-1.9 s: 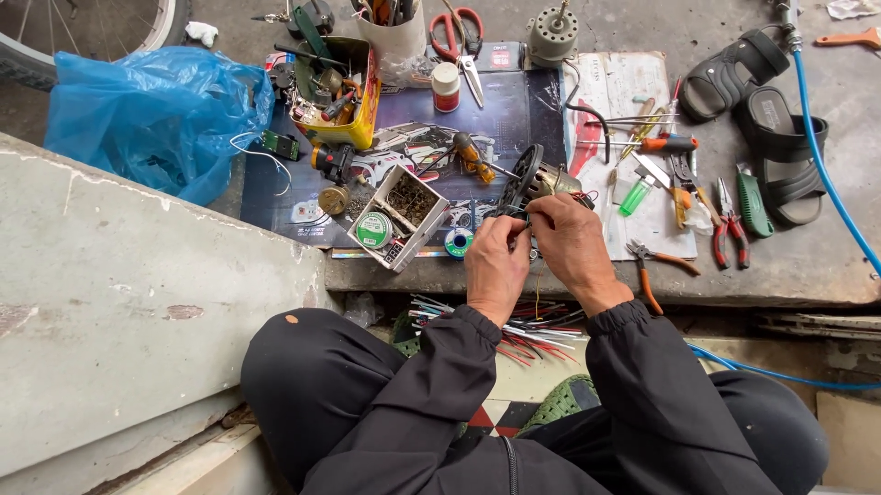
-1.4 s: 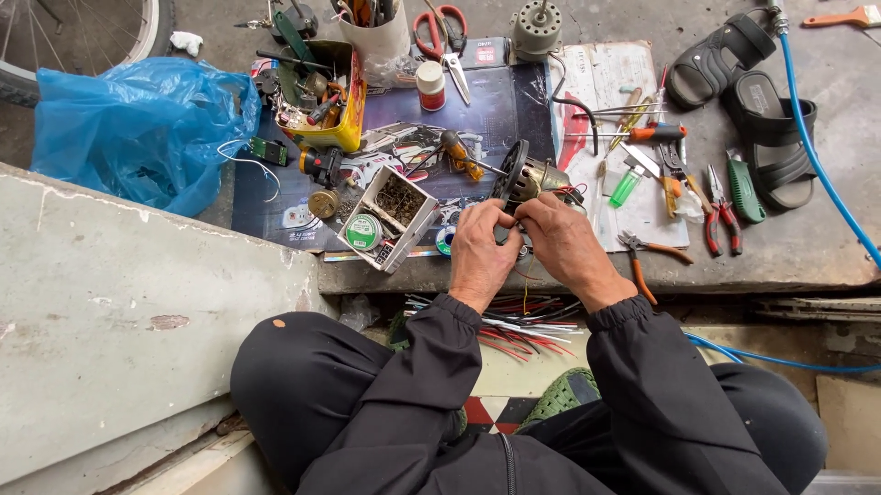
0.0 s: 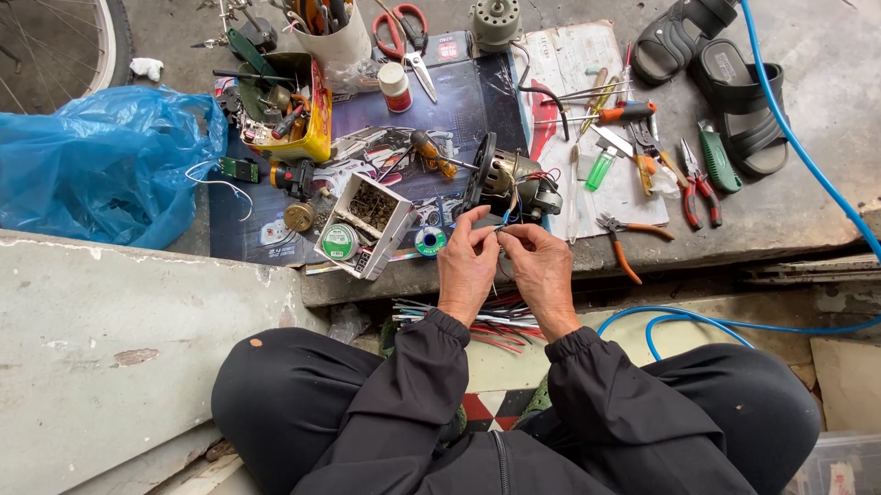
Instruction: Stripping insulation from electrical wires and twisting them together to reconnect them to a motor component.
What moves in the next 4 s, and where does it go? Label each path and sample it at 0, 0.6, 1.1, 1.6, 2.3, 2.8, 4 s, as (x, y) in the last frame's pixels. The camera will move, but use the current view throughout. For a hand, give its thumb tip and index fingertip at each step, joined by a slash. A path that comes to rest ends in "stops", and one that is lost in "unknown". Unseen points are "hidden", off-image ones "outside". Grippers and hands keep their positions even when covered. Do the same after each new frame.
bundle of colored motor lead wires: (500, 228) (508, 229) (506, 229) (511, 235) (512, 242) (512, 240) (540, 241)
left hand: (490, 238)/(487, 206) (501, 240)/(499, 211) (499, 241)/(499, 214) (500, 234)/(512, 214) (522, 220)/(517, 228) (517, 216)/(509, 231) (528, 236)/(546, 214)
right hand: (500, 238)/(501, 233) (510, 238)/(507, 239) (505, 235)/(504, 239) (517, 243)/(518, 244) (517, 252)/(519, 254) (522, 261)/(524, 264) (544, 253)/(545, 251)

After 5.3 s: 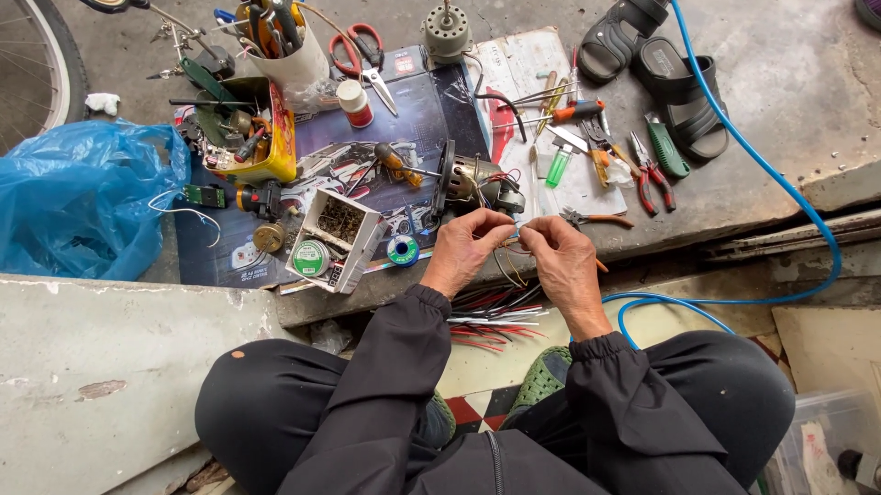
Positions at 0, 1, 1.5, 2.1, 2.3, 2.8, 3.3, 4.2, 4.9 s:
bundle of colored motor lead wires: (513, 237) (507, 251) (497, 244) (489, 247) (475, 243) (464, 234) stops
left hand: (512, 231)/(511, 222) (506, 254)/(504, 251) (480, 247)/(484, 236) (491, 237)/(488, 237) (476, 232)/(475, 234) (457, 226)/(461, 231) (454, 231)/(463, 233) (464, 233)/(470, 234) (462, 233)/(463, 234)
right hand: (521, 232)/(522, 232) (512, 244)/(508, 246) (507, 266)/(508, 256) (489, 277)/(491, 262) (480, 284)/(480, 267) (486, 266)/(483, 264) (476, 213)/(472, 221) (480, 216)/(483, 218) (478, 221)/(476, 220)

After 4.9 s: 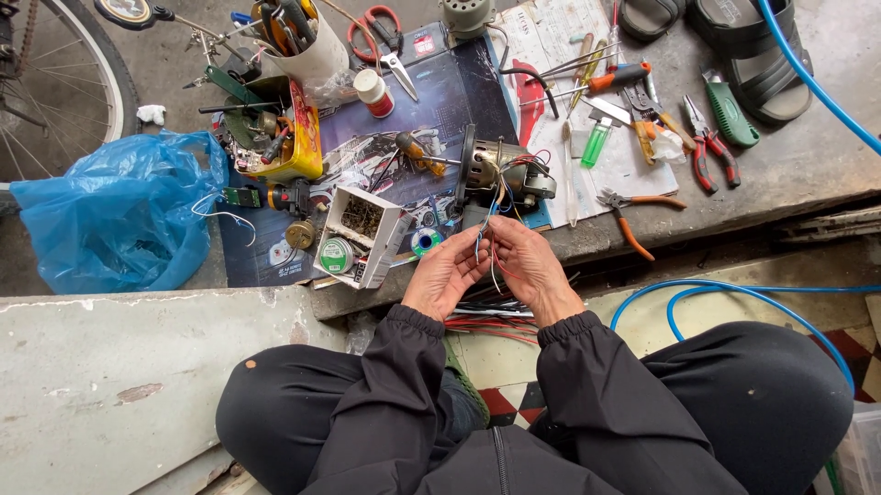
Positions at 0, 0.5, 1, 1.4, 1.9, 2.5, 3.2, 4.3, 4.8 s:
left hand: (477, 232)/(480, 232) (480, 239)/(472, 228) (484, 238)/(479, 225) (488, 234)/(484, 229) (490, 233)/(486, 229) (491, 232)/(486, 227) (486, 229)/(484, 223) (493, 236)/(495, 236) (500, 233)/(504, 232)
right hand: (491, 219)/(492, 217) (484, 225)/(487, 224) (481, 226)/(488, 224) (532, 217)/(526, 220) (500, 253)/(495, 252) (494, 234)/(494, 246) (492, 238)/(492, 243) (496, 246)/(495, 257) (495, 254)/(493, 261)

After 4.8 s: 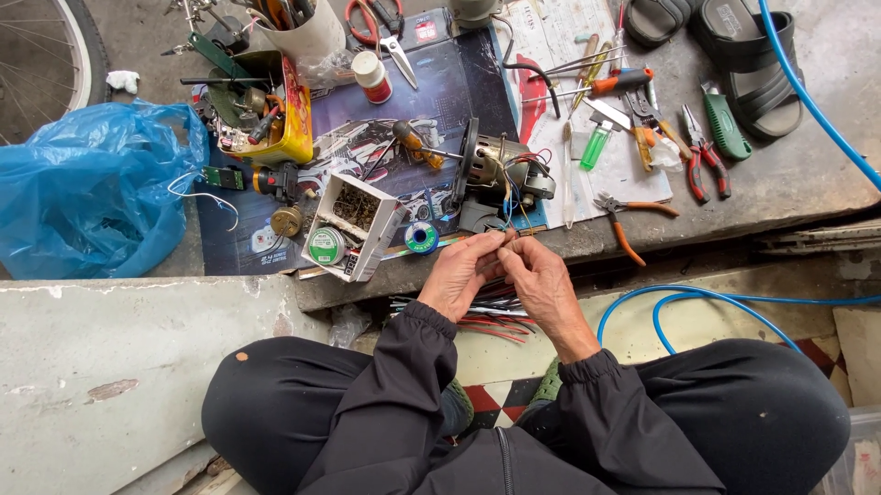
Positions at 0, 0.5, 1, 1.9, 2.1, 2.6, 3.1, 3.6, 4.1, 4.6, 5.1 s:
bundle of colored motor lead wires: (507, 230) (508, 229) (506, 230) (508, 227) (508, 228) (544, 222) (538, 207) (537, 215) (542, 215) (533, 221) (532, 220)
left hand: (507, 234)/(509, 232) (508, 217)/(511, 218) (508, 215)/(506, 216) (504, 215)/(510, 213) (503, 215)/(508, 214) (539, 214)/(543, 210) (546, 200)/(545, 193) (544, 200)/(546, 201) (545, 203)/(546, 202) (537, 208)/(540, 209) (538, 208)/(540, 207)
right hand: (499, 254)/(496, 261) (509, 249)/(506, 257) (509, 252)/(506, 258) (524, 243)/(512, 247) (526, 246)/(522, 250) (554, 208)/(557, 219) (551, 192)/(553, 184) (558, 187)/(556, 195) (562, 192)/(556, 198) (604, 190)/(597, 194) (553, 208)/(551, 200)

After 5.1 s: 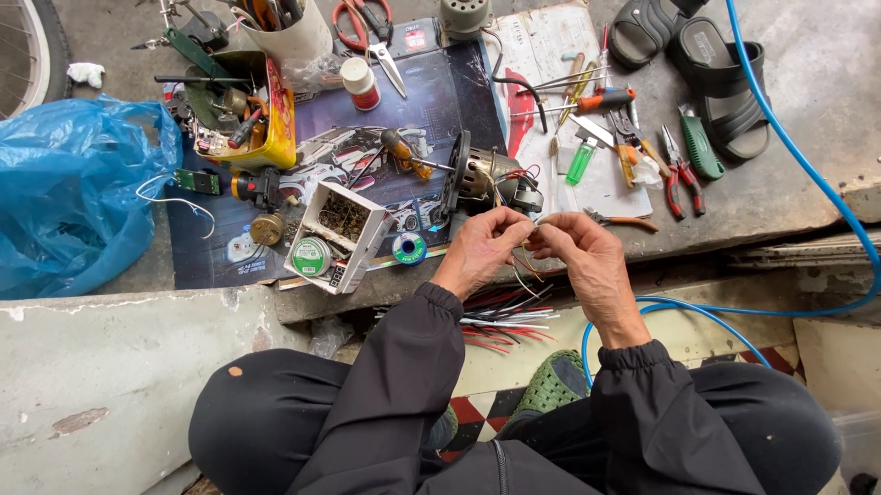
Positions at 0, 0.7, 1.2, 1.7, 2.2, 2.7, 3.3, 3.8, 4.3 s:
right hand: (547, 231)/(544, 221) (591, 209)/(582, 213) (548, 230)/(541, 225) (554, 234)/(543, 230) (547, 233)/(542, 227) (557, 222)/(551, 209) (543, 233)/(542, 229) (546, 240)/(540, 222) (539, 239)/(538, 232)

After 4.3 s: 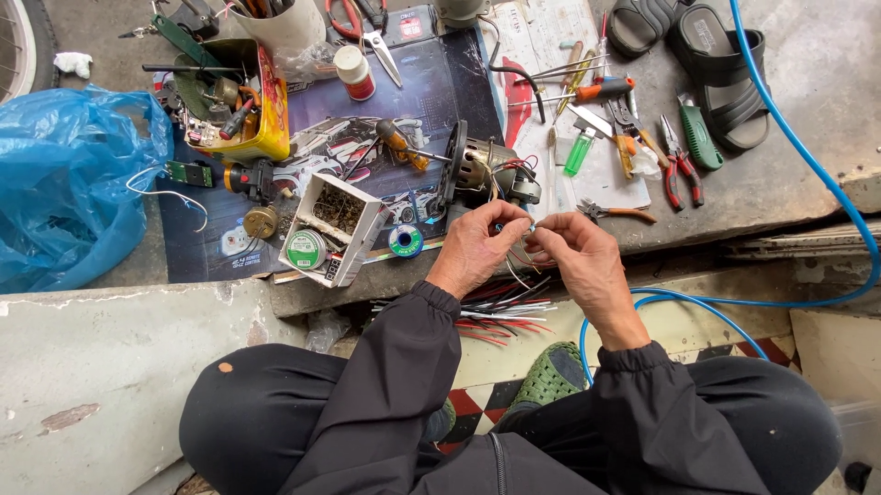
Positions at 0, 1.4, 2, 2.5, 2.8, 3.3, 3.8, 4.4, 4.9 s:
left hand: (525, 224)/(525, 220) (527, 223)/(529, 215) (525, 228)/(530, 223) (519, 232)/(521, 230) (517, 233)/(520, 233) stops

